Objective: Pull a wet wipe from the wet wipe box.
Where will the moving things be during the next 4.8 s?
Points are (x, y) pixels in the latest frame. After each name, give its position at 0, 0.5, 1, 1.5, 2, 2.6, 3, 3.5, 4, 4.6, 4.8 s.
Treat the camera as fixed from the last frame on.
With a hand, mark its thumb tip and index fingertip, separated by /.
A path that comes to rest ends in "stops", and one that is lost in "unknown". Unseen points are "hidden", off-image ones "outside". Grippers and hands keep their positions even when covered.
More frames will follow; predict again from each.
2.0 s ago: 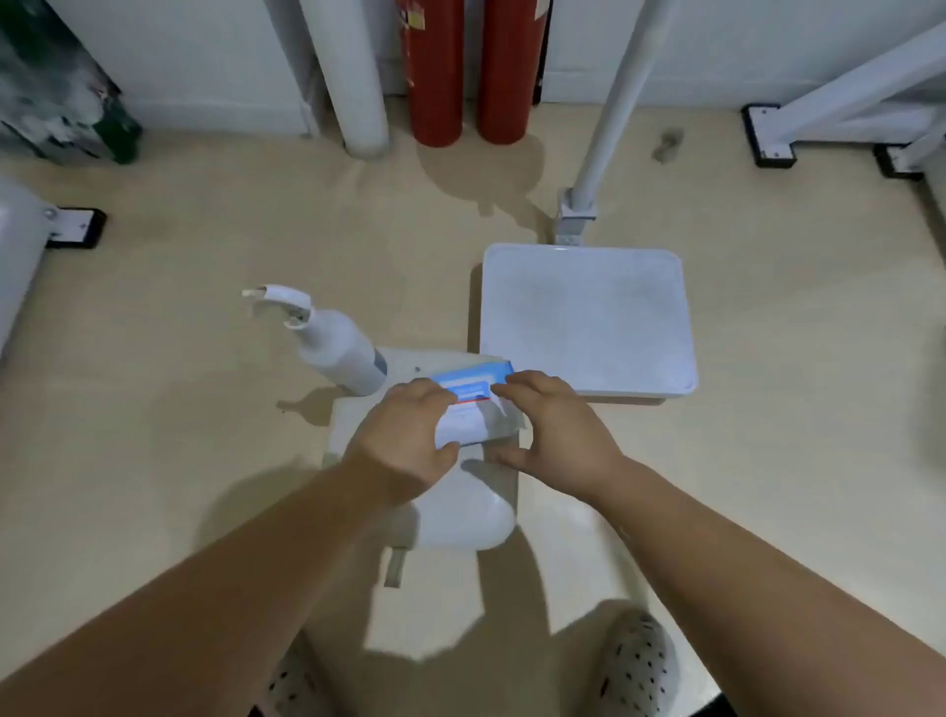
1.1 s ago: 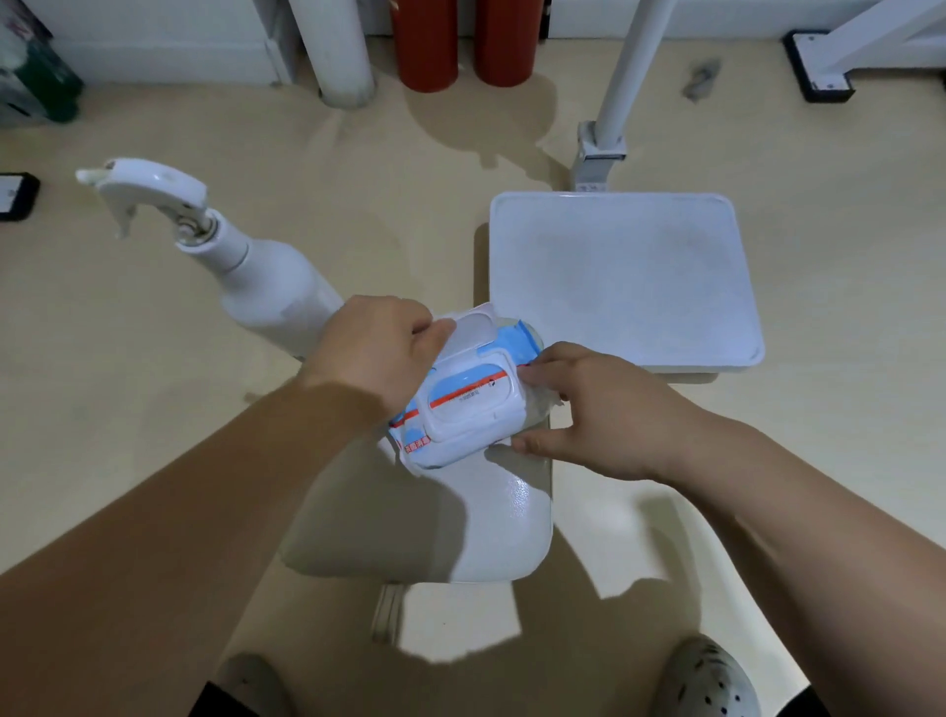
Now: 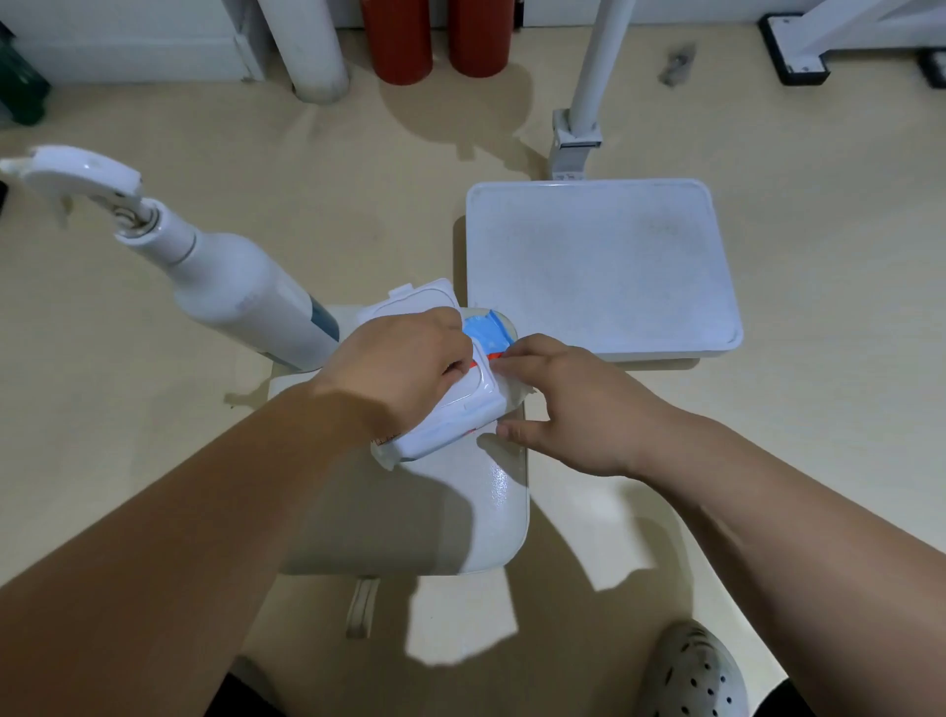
blue and white wet wipe pack: (455, 393) (439, 392) (431, 393) (427, 397) (432, 393) (440, 389) (448, 387) (464, 389) (460, 386) (467, 392) (469, 391)
white wet wipe: hidden hidden hidden hidden hidden hidden hidden hidden (450, 361) (458, 355) (469, 343)
left hand: (459, 359)/(450, 377) (378, 385)/(369, 406) (374, 395)/(377, 402) (374, 388)/(376, 396) (371, 388)/(374, 393) (390, 398)/(382, 399) (384, 388)/(382, 402) (388, 381)/(388, 388) (389, 378)/(391, 379) (439, 386)/(426, 363) (439, 388)/(422, 379)
right hand: (493, 426)/(478, 361) (483, 439)/(475, 366) (442, 389)/(431, 391) (434, 382)/(441, 394) (435, 372)/(445, 385) (438, 377)/(445, 390) (465, 366)/(458, 367) (477, 346)/(479, 357) (458, 341)/(462, 350) (486, 317)/(479, 332) (503, 291)/(499, 301)

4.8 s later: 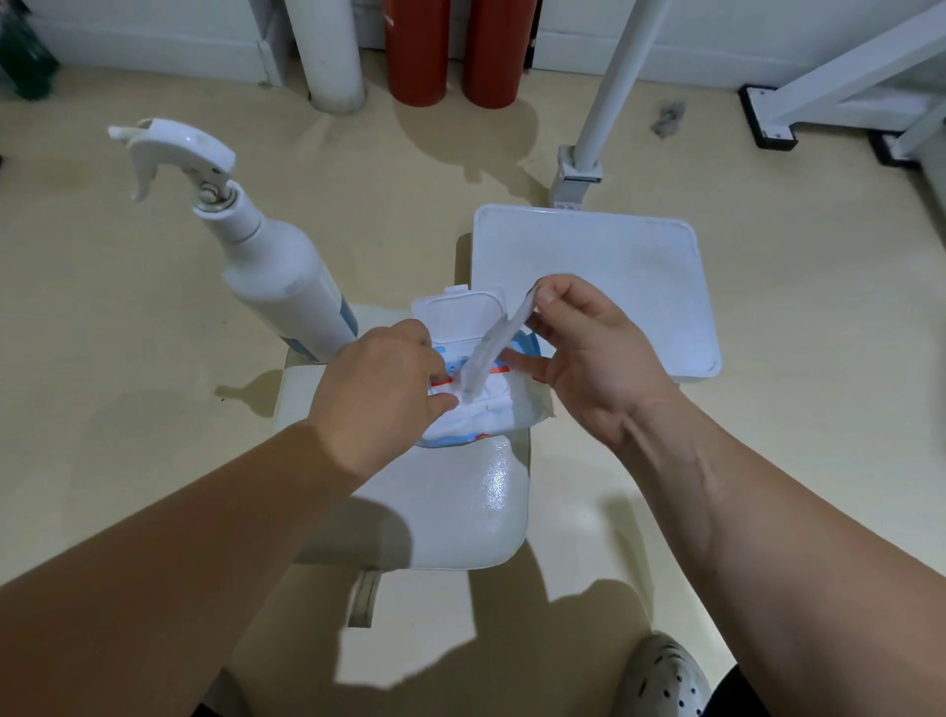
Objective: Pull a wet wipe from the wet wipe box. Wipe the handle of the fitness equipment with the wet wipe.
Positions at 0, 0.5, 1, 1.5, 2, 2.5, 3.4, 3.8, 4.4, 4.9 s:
blue and white wet wipe pack: (473, 396) (479, 389) (518, 375) (514, 382) (510, 390) stops
white wet wipe: (494, 343) (591, 270) (634, 296) hidden hidden hidden hidden hidden hidden hidden
left hand: (454, 387)/(437, 378) (463, 389)/(461, 367) (554, 328)/(556, 286) unknown
right hand: (528, 298)/(528, 306) (632, 213)/(631, 225) (666, 260)/(677, 265) unknown

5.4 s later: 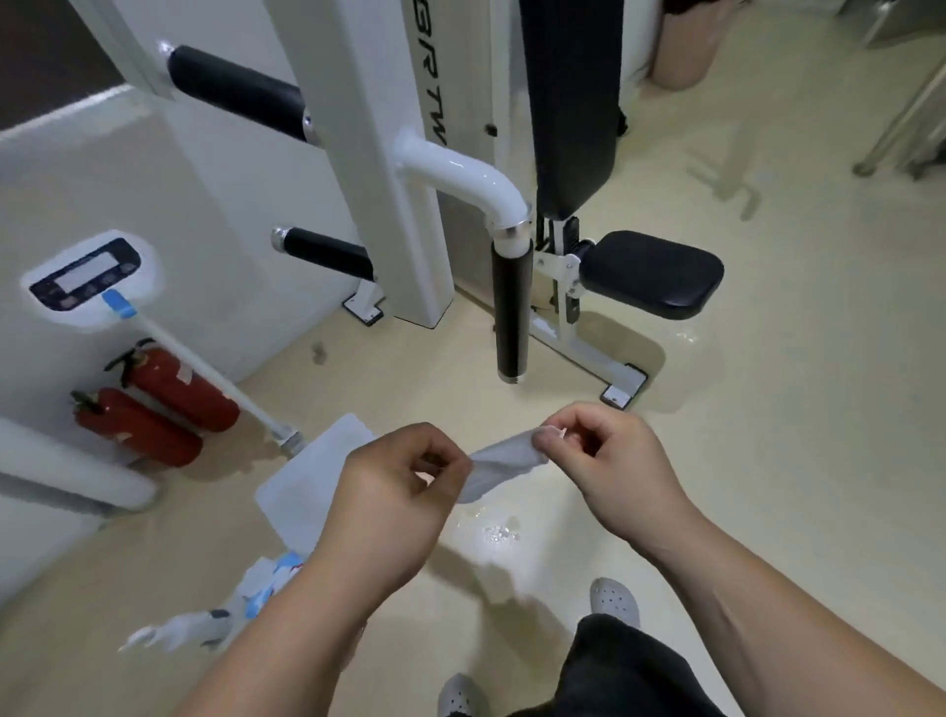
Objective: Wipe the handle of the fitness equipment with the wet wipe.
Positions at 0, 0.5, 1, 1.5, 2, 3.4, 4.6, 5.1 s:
white wet wipe: (501, 461) (538, 397) (520, 371) (510, 353) (513, 344) (533, 240) (525, 349) (532, 341)
left hand: (454, 463)/(462, 476) (461, 365)/(461, 355) (410, 274)/(492, 169) (404, 266)/(491, 162) (394, 267)/(489, 159) (415, 280)/(498, 171) (457, 316)/(480, 175) (487, 292)/(487, 189)
right hand: (539, 433)/(543, 446) (572, 375)/(560, 386) (545, 356)/(529, 357) (468, 399)/(526, 321) (474, 405)/(531, 318) (481, 356)/(540, 237) (507, 424)/(518, 300) (527, 368)/(508, 255)

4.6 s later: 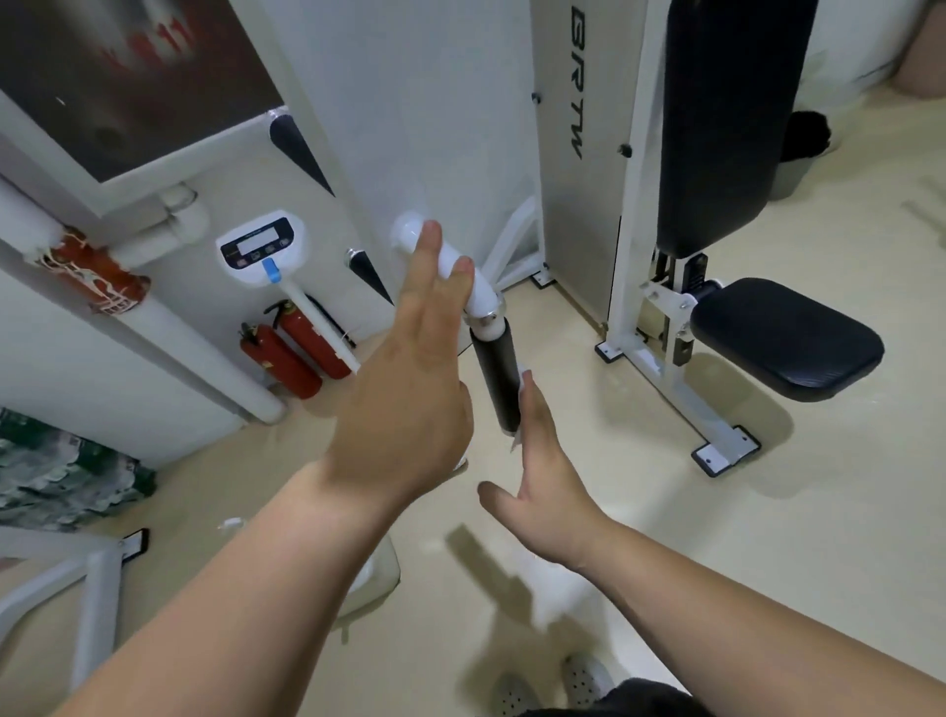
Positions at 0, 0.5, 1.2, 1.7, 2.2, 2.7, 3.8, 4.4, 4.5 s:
white wet wipe: (519, 414) (525, 409) (534, 403) (524, 388) hidden hidden (528, 366) (487, 416) (489, 411)
left hand: (428, 382)/(471, 264) (436, 377)/(475, 277) (488, 323)/(479, 257) (477, 325)/(495, 269) (465, 336)/(471, 286) (472, 334)/(475, 288) (484, 316)/(475, 260) (442, 435)/(443, 388) (460, 434)/(459, 393)
right hand: (482, 479)/(523, 367) (492, 441)/(509, 328) (532, 471)/(516, 356) (538, 481)/(506, 360) (516, 455)/(465, 341) (517, 439)/(454, 332) (506, 497)/(527, 343) (486, 505)/(501, 384) (494, 494)/(501, 380)

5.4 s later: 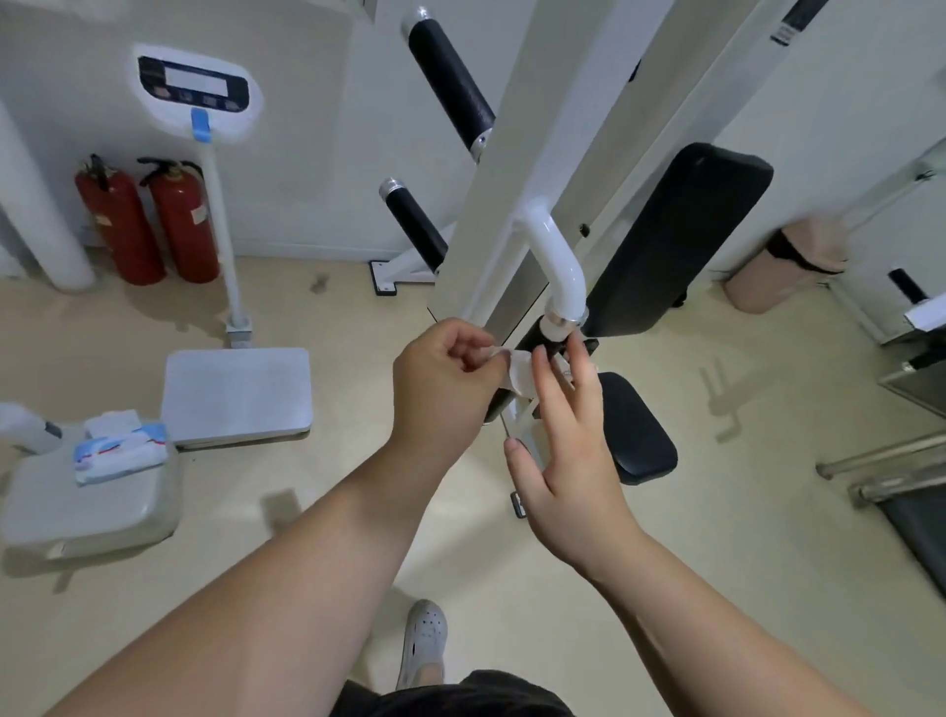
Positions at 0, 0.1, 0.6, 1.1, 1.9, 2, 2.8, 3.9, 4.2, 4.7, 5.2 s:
white wet wipe: (516, 373) (513, 367) (505, 367) (530, 389) (515, 369) (534, 342) (520, 383) (521, 382) (476, 412) (487, 409) (470, 427)
left hand: (501, 357)/(497, 353) (499, 342)/(491, 346) (513, 374)/(517, 353) (550, 405)/(515, 338) (533, 437)/(519, 355) (553, 422)/(531, 327) (513, 424)/(522, 343) (501, 408)/(550, 319) (449, 448)/(494, 373) (470, 462)/(484, 376) (472, 420)/(487, 410)
right hand: (516, 434)/(541, 343) (513, 434)/(532, 344) (552, 377)/(587, 302) (542, 394)/(579, 305) (541, 410)/(591, 315) (542, 410)/(588, 319) (549, 396)/(588, 318) (478, 413)/(565, 317) (467, 401)/(569, 329) (507, 431)/(573, 325) (509, 454)/(510, 425)

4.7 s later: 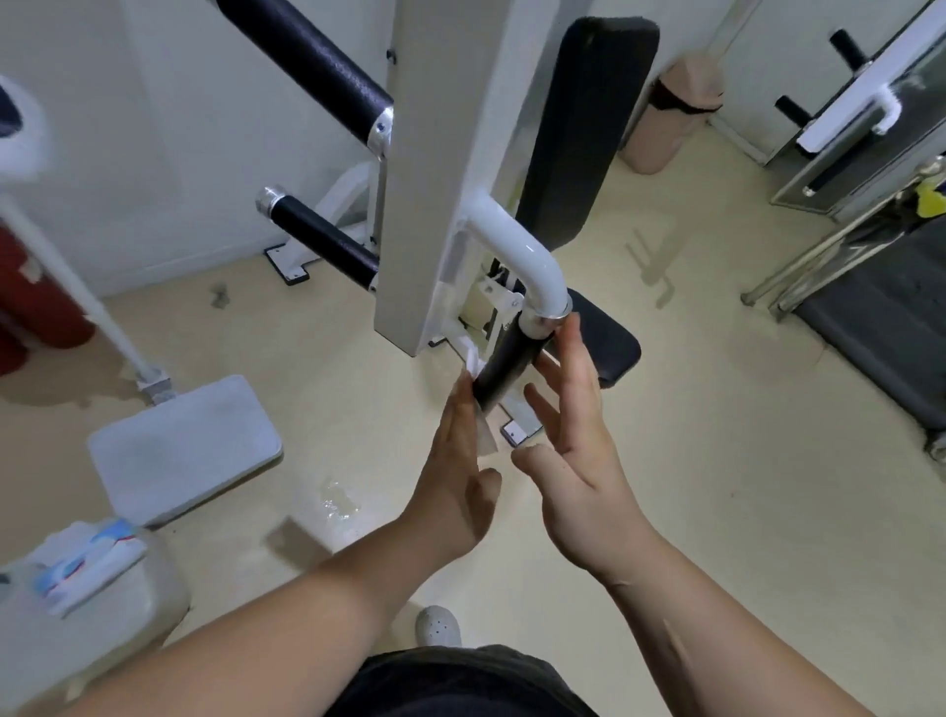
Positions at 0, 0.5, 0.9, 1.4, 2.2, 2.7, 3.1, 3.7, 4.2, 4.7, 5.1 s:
white wet wipe: (480, 407) (472, 434) (504, 488) (509, 481) (464, 414) (462, 425) (481, 427) (519, 425) (222, 419) (195, 339) (199, 345)
left hand: (484, 466)/(465, 375) (472, 427)/(481, 408) (492, 488)/(500, 485) (492, 475)/(506, 468) (487, 404)/(482, 403) (486, 409)/(476, 411) (490, 403)/(487, 407) (438, 415)/(453, 432) (195, 395)/(218, 410) (191, 297)/(209, 303) (189, 282)/(203, 280)
right hand: (528, 446)/(560, 314) (519, 443)/(506, 409) (502, 481)/(498, 479) (504, 472)/(505, 458) (468, 418)/(464, 407) (465, 434)/(463, 411) (483, 436)/(480, 425) (510, 436)/(525, 434) (233, 440)/(227, 417) (208, 341)/(210, 312) (216, 336)/(227, 316)

